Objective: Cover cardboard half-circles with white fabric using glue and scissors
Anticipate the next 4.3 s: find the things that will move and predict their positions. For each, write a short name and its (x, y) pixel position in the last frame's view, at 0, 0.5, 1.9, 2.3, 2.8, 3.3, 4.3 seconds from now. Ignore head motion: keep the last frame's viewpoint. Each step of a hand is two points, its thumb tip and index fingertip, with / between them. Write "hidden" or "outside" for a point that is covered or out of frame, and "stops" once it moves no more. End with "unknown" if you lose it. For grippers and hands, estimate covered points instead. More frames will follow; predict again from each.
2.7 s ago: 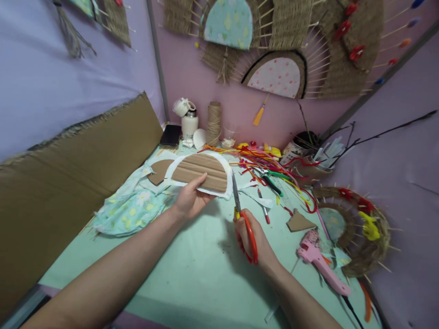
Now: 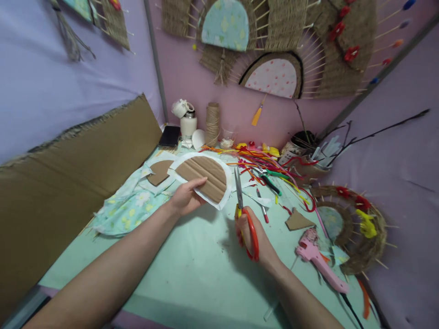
cardboard half-circle with white fabric edge: (202, 177) (218, 212) (206, 194) stops
scissors with red and yellow handles: (241, 209) (263, 203) (239, 210) stops
left hand: (207, 179)/(213, 173) (217, 214)/(226, 206) (209, 187)/(213, 179) stops
right hand: (240, 212)/(240, 224) (240, 210)/(245, 206) (232, 219)/(242, 222) stops

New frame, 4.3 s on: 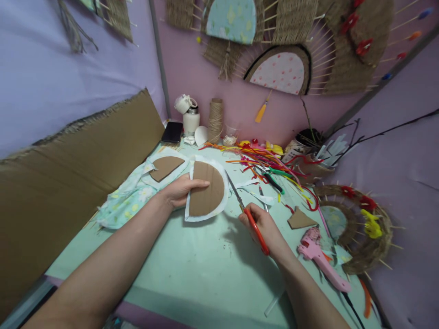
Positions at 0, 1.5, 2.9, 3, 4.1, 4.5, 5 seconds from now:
cardboard half-circle with white fabric edge: (206, 190) (205, 195) (204, 198) (204, 198) (204, 201) (204, 205) (204, 205)
left hand: (210, 184)/(213, 177) (210, 182)/(214, 182) (211, 185)/(213, 188) (211, 185)/(213, 188) (212, 186)/(215, 190) (214, 192)/(217, 194) (213, 191)/(216, 193)
right hand: (237, 216)/(247, 220) (239, 218)/(251, 221) (239, 221)/(252, 221) stops

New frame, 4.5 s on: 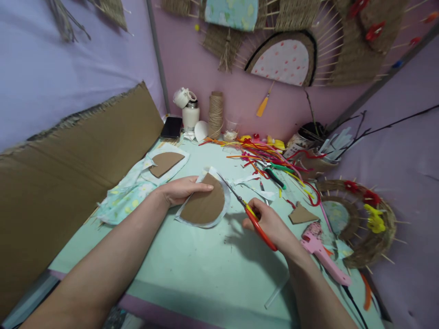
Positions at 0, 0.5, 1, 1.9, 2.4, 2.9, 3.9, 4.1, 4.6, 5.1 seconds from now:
cardboard half-circle with white fabric edge: (204, 200) (204, 201) (205, 203) (205, 204) (205, 206) (204, 205) (203, 212) (202, 212) stops
left hand: (214, 187)/(217, 190) (213, 186)/(217, 189) (214, 188)/(217, 191) (216, 190)/(218, 192) (217, 192)/(218, 195) (216, 188)/(219, 189) (218, 196)/(222, 196) (218, 197)/(222, 197) (216, 200)/(221, 200) (215, 198)/(226, 195)
right hand: (240, 221)/(252, 216) (238, 218)/(253, 218) (241, 221)/(251, 216) (238, 223)/(252, 216) (238, 220)/(252, 217) (240, 220)/(253, 218) (238, 221)/(253, 218) (238, 221)/(254, 218) (240, 222)/(256, 222) (244, 213)/(257, 215)

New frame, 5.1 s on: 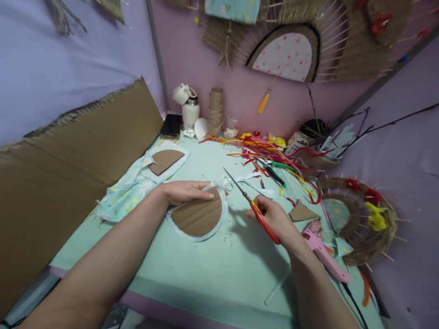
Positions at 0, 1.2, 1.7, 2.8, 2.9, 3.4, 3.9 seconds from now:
cardboard half-circle with white fabric edge: (199, 212) (231, 211) (234, 211) (233, 208) (233, 209) (232, 201) (230, 202)
scissors with red and yellow handles: (251, 203) (252, 183) stops
left hand: (215, 196)/(226, 193) (230, 188)/(235, 186) (237, 193)/(238, 191) (233, 188)/(234, 185) (236, 193)/(238, 190) stops
right hand: (244, 211)/(257, 213) (253, 188)/(248, 196) (247, 192)/(247, 199) (248, 193)/(248, 199) (249, 192)/(250, 199) (253, 189)/(245, 193) (249, 193)/(246, 199)

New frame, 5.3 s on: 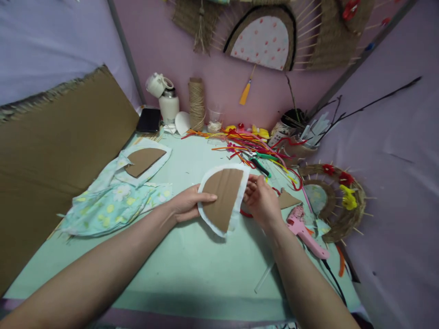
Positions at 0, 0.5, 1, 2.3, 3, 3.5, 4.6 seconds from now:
cardboard half-circle with white fabric edge: (222, 197) (219, 195) (219, 196) (212, 191) (215, 187) (222, 205) (216, 205)
left hand: (220, 200)/(225, 192) (224, 195)/(223, 185) (225, 195)/(219, 184) (221, 191)/(217, 180) (221, 190)/(219, 177) (225, 194)/(227, 192) (220, 188)/(219, 188)
right hand: (255, 175)/(243, 179) (237, 184)/(234, 190) (232, 188)/(235, 194) (225, 197)/(225, 184) (227, 195)/(232, 180) (229, 194)/(228, 201) (224, 199)/(221, 184)

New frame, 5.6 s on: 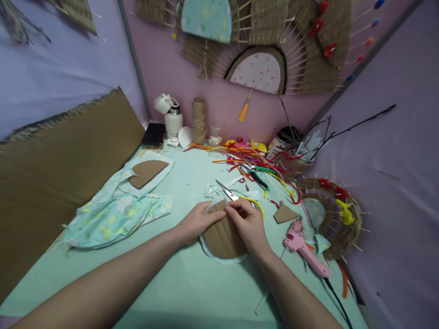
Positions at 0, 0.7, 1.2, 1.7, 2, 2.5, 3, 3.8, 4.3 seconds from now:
cardboard half-circle with white fabric edge: (224, 232) (219, 229) (221, 225) (214, 219) (213, 219) (199, 218) (199, 215) (196, 226) (196, 227)
scissors with red and yellow handles: (237, 198) (237, 198) (237, 198) (236, 199) (237, 200) (242, 192) (243, 205) (242, 206) (240, 208)
left hand: (227, 211)/(228, 209) (222, 200)/(221, 207) (219, 197)/(221, 202) (217, 198)/(217, 202) (216, 199)/(217, 201) (208, 193)/(206, 197) (205, 189)/(207, 196) (208, 198)/(209, 202) (208, 204)/(212, 203)
right hand: (228, 206)/(227, 206) (224, 212)/(220, 199) (241, 201)/(237, 198) (246, 212)/(248, 211) (245, 210)/(246, 209) (239, 212)/(246, 199) (247, 220)/(249, 210) (246, 220)/(247, 210) (246, 221)/(246, 213)

